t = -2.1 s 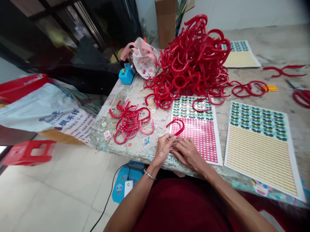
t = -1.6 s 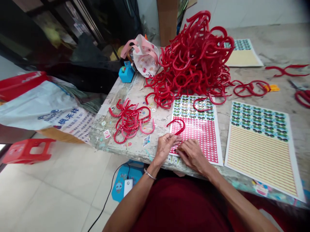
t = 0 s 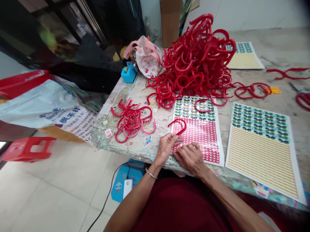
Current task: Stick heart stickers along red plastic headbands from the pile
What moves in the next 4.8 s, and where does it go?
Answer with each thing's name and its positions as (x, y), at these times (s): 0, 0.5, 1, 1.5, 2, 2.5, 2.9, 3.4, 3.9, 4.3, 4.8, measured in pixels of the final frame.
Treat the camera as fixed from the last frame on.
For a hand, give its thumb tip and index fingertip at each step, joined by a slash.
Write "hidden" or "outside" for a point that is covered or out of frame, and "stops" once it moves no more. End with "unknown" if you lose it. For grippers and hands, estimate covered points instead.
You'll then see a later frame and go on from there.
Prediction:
red plastic headband: (182, 121) (182, 121) (184, 122) (225, 108) (218, 102) (216, 103) (215, 104) (211, 110) (213, 119) stops
small yellow craft knife: hidden (197, 146) (212, 141) (237, 132) (243, 127) (244, 127) (208, 151) stops
heart sticker strip: hidden (184, 153) (309, 118) (215, 133) (220, 124) (216, 123) (211, 125) (215, 132) (221, 121) (224, 120) (227, 119)
left hand: (180, 136)/(179, 138) (179, 136)/(179, 138) (183, 136)/(179, 137) (213, 127)/(214, 130) (206, 120)/(209, 123) (206, 122)/(208, 123) (207, 120)/(208, 120) (204, 129)/(207, 130) (211, 136)/(210, 138) stops
right hand: (177, 153)/(178, 153) (190, 144)/(193, 145) outside (222, 132)/(224, 133) (229, 128)/(230, 127) (221, 127)/(235, 128) (213, 135)/(206, 130) (224, 131)/(223, 133) (217, 128)/(211, 121) (217, 126)/(213, 126) (216, 125)/(212, 122)

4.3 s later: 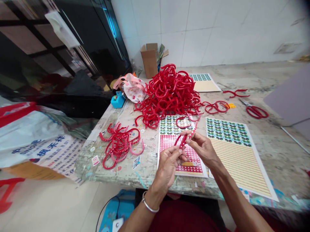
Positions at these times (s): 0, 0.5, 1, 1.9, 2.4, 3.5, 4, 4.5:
red plastic headband: (184, 135) (185, 136) (184, 136) (184, 136) (184, 137) (182, 139) (180, 155) (179, 167)
heart sticker strip: (191, 135) (192, 134) (192, 133) (192, 132) (191, 133) (183, 146) (181, 150) (186, 158)
left hand: (184, 149)/(186, 150) (185, 149)/(185, 151) (184, 150)/(185, 151) (182, 146)/(185, 151) (183, 147)/(186, 149) (181, 153)/(184, 159) (178, 165)/(182, 158) (179, 171)/(182, 163)
right hand: (187, 140)/(186, 140) (186, 140)/(184, 137) (185, 139)/(184, 138) (185, 140)/(183, 139) (186, 142)/(183, 139) (184, 146)/(182, 149) (178, 162)/(179, 169) (181, 164)/(184, 173)

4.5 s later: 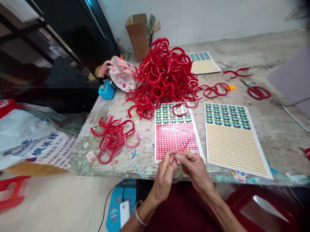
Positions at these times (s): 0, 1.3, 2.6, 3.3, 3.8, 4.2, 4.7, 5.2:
red plastic headband: (176, 158) (181, 163) (182, 158) (185, 153) (188, 149) (188, 150) (186, 153) (173, 147)
heart sticker strip: (183, 148) (190, 150) (189, 150) (190, 151) (190, 156) (188, 159) (187, 154) (173, 148)
left hand: (175, 162)/(179, 153) (183, 167)/(185, 171) (184, 161)/(187, 170) (186, 167)/(189, 169) (185, 166)/(189, 167) (185, 167)/(189, 168) (180, 155)/(190, 164) (174, 156)/(175, 160)
right hand: (177, 156)/(181, 163) (180, 161)/(188, 166) (186, 157)/(190, 162) (188, 153)/(192, 161) (188, 155)/(190, 160) (191, 149)/(192, 161) (187, 139)/(191, 154) (180, 135)/(179, 147)

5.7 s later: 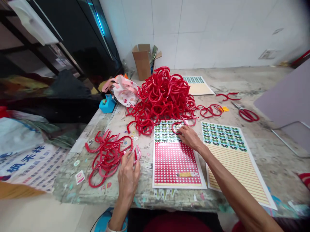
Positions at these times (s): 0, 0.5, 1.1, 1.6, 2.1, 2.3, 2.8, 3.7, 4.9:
red plastic headband: (176, 124) (176, 136) (160, 147) (152, 140) (152, 131) (152, 131) (152, 131) (156, 132) (161, 125)
small yellow craft knife: (186, 175) (186, 175) (184, 175) (173, 149) hidden hidden hidden hidden (179, 163)
heart sticker strip: hidden hidden hidden hidden hidden hidden (158, 145) (177, 126) (168, 143)
left hand: (138, 160)/(138, 153) (168, 160)/(171, 157) (159, 162)/(159, 163) (151, 157)/(152, 158) (153, 143)/(154, 144) (153, 143)/(154, 144) (153, 143)/(154, 144) (155, 144)/(156, 144) (162, 142)/(161, 142)
right hand: (179, 132)/(179, 133) (181, 143)/(180, 144) (186, 176)/(182, 174) (177, 151)/(174, 151) (162, 139)/(161, 141) (162, 139)/(161, 141) (159, 140)/(160, 142) (176, 122)/(178, 124) (175, 164)/(177, 162)

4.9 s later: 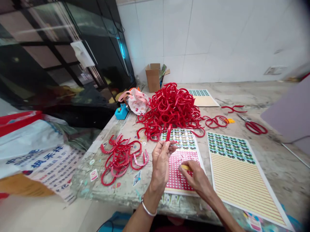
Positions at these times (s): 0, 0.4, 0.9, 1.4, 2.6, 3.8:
red plastic headband: (170, 130) (174, 135) (179, 141) (179, 143) (180, 146) (182, 148)
heart sticker strip: (175, 145) (181, 151) (185, 145) stops
left hand: (169, 144)/(168, 144) (173, 149)/(174, 151) (178, 155)/(180, 156) (179, 156)/(180, 158) (180, 158)/(182, 160) (181, 158)/(182, 161)
right hand: (181, 168)/(183, 167) (187, 152)/(185, 152) (185, 148)/(183, 149) (181, 148)/(178, 144) (182, 150)/(181, 150) (182, 152)/(181, 151)

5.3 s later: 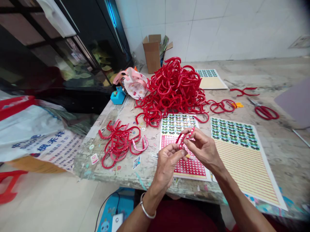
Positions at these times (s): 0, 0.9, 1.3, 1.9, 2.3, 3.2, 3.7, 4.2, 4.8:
red plastic headband: (184, 135) (182, 138) (181, 138) (181, 147) (181, 159) (173, 157) (177, 163) (184, 159) (182, 161)
heart sticker strip: (189, 135) (187, 139) (187, 140) (183, 150) (182, 158) (175, 159) (180, 164) (188, 168) (182, 163)
left hand: (187, 151)/(186, 150) (182, 151)/(183, 157) (181, 150)/(183, 155) (180, 164)/(182, 170) (179, 172)/(183, 177) (177, 165)/(179, 170) (180, 174)/(181, 183) (186, 177)/(191, 183) (179, 172)/(181, 182)
right hand: (186, 141)/(184, 140) (184, 145)/(186, 147) (183, 148)/(181, 145) (183, 152)/(181, 142) (180, 163)/(180, 149) (171, 181)/(170, 187) (177, 192)/(171, 193) (195, 157)/(188, 160) (188, 150)/(186, 146)

